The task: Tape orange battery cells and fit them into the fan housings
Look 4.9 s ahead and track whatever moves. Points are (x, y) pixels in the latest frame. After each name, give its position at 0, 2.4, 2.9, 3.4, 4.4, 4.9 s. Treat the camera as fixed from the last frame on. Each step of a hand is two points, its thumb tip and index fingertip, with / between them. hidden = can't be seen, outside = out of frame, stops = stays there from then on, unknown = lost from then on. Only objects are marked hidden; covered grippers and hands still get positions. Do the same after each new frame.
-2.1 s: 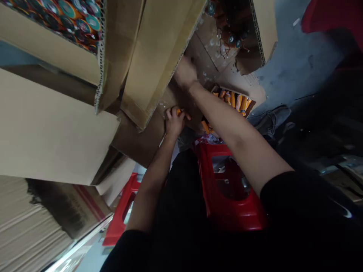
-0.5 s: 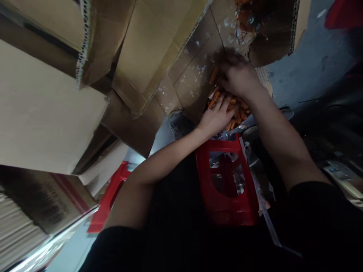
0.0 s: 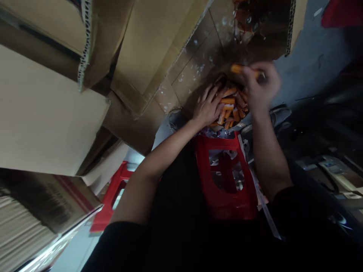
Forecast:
cardboard tray of orange batteries: (230, 106) hidden outside outside stops
light blue fan housing: hidden (276, 266) (276, 266) (276, 266) (264, 266) outside
light blue fan housing: hidden (256, 267) (256, 267) (256, 267) (256, 267) outside

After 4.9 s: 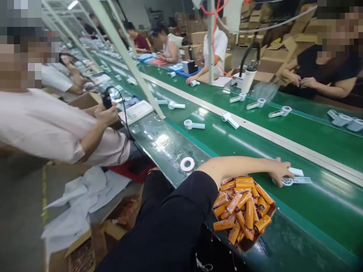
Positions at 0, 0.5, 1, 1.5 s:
light blue fan housing: (294, 172) (168, 130) (165, 133) (159, 134)
light blue fan housing: (295, 181) (170, 136) (169, 138) hidden
light blue fan housing: (193, 125) (193, 125) (193, 125) (200, 128)
left hand: (269, 176)/(280, 169) (171, 146)/(173, 137) (166, 147)/(170, 136) (186, 133)/(192, 127)

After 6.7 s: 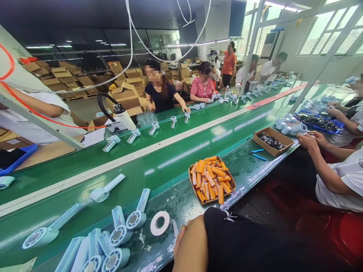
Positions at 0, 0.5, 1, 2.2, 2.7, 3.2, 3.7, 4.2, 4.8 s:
white tape roll: (160, 223) (160, 223) (160, 223) (160, 223) (160, 223) (160, 223) (161, 216) (157, 215) (188, 208)
light blue fan housing: (107, 189) (107, 189) (107, 189) (87, 200) (22, 260) outside outside stops
light blue fan housing: (50, 229) (50, 229) (50, 229) (88, 206) (33, 259) outside outside stops

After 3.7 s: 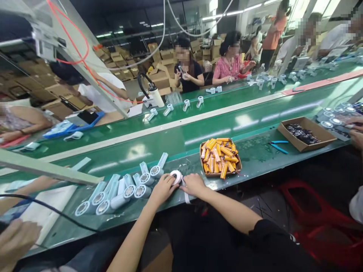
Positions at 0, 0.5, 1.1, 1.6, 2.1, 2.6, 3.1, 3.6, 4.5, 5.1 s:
white tape roll: (176, 178) (173, 175) (196, 174) (201, 179) (197, 168) (189, 183) (185, 182) (185, 182) (185, 182) (185, 185)
orange battery cell: hidden hidden (208, 146) (192, 157) (199, 154) (201, 155) (189, 167) (185, 132) (186, 134) (187, 136)
light blue fan housing: (158, 166) (158, 166) (158, 166) (158, 166) (158, 166) (158, 166) (159, 162) (183, 145) (181, 140) (181, 137)
left hand: (175, 186)/(177, 184) (173, 182)/(176, 177) (192, 180)/(198, 175) (195, 184)/(201, 181) (194, 177)/(201, 170) (192, 195)/(192, 186) (166, 166)/(162, 166) (182, 146)/(184, 147) (185, 137)/(186, 137) (184, 193)/(186, 188)
right hand: (182, 187)/(185, 184) (222, 160)/(221, 160) (218, 154)/(220, 147) (208, 173)/(209, 165) (202, 165)/(201, 155) (212, 161)/(215, 150) (203, 182)/(214, 173) (188, 137)/(186, 129) (189, 145)/(189, 143) (207, 171)/(205, 172)

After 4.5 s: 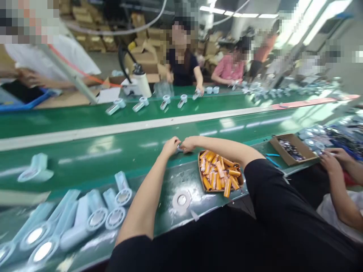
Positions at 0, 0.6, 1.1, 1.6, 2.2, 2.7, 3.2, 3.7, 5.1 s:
white tape roll: (181, 200) (179, 201) (174, 193) (185, 187) (189, 184) (196, 187) (177, 192) stops
orange battery cell: hidden hidden hidden (209, 154) (206, 177) (206, 168) (222, 167) (182, 148) (180, 154)
light blue fan housing: (180, 148) (188, 154) stops
light blue fan housing: (123, 190) (123, 190) (123, 190) (123, 190) (123, 190) (123, 190) (120, 187) (166, 157) (173, 155)
left hand: (180, 141)/(181, 141) (176, 209)/(179, 203) (174, 202)/(178, 197) (181, 199)/(187, 192) (184, 194)/(192, 186) (198, 203)/(204, 192) (143, 183)/(131, 184) (162, 159)/(165, 156) (176, 174)/(175, 168)
right hand: (185, 151)/(184, 149) (217, 194)/(212, 194) (200, 234)/(206, 231) (208, 154)/(207, 154) (201, 185)/(194, 171) (209, 165)/(204, 155) (225, 170)/(229, 154) (182, 148)/(180, 139) (189, 160)/(186, 157)

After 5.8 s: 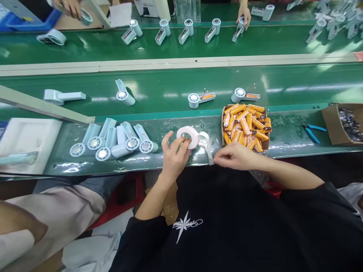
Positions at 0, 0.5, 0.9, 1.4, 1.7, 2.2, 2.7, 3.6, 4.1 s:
white tape roll: (188, 138) (187, 139) (189, 140) (195, 140) (195, 140) (214, 150) (215, 156) (205, 149) (212, 146)
orange battery cell: (243, 145) (243, 145) (243, 145) (243, 145) (252, 148) (259, 148) (237, 154) (232, 147) (240, 133)
left hand: (190, 146)/(192, 142) (185, 147)/(190, 143) (187, 148)/(193, 143) (190, 148)/(198, 144) (190, 148)/(198, 144) (207, 154)/(218, 154) (226, 164)/(225, 147) (202, 154)/(210, 152) (213, 153)/(217, 147)
right hand: (211, 163)/(214, 163) (219, 173)/(223, 173) (247, 134)/(238, 131) (247, 138)/(243, 141) (245, 137)/(243, 140) (254, 133)/(253, 132) (241, 145)/(240, 144) (227, 151)/(228, 140) (237, 132)/(238, 122)

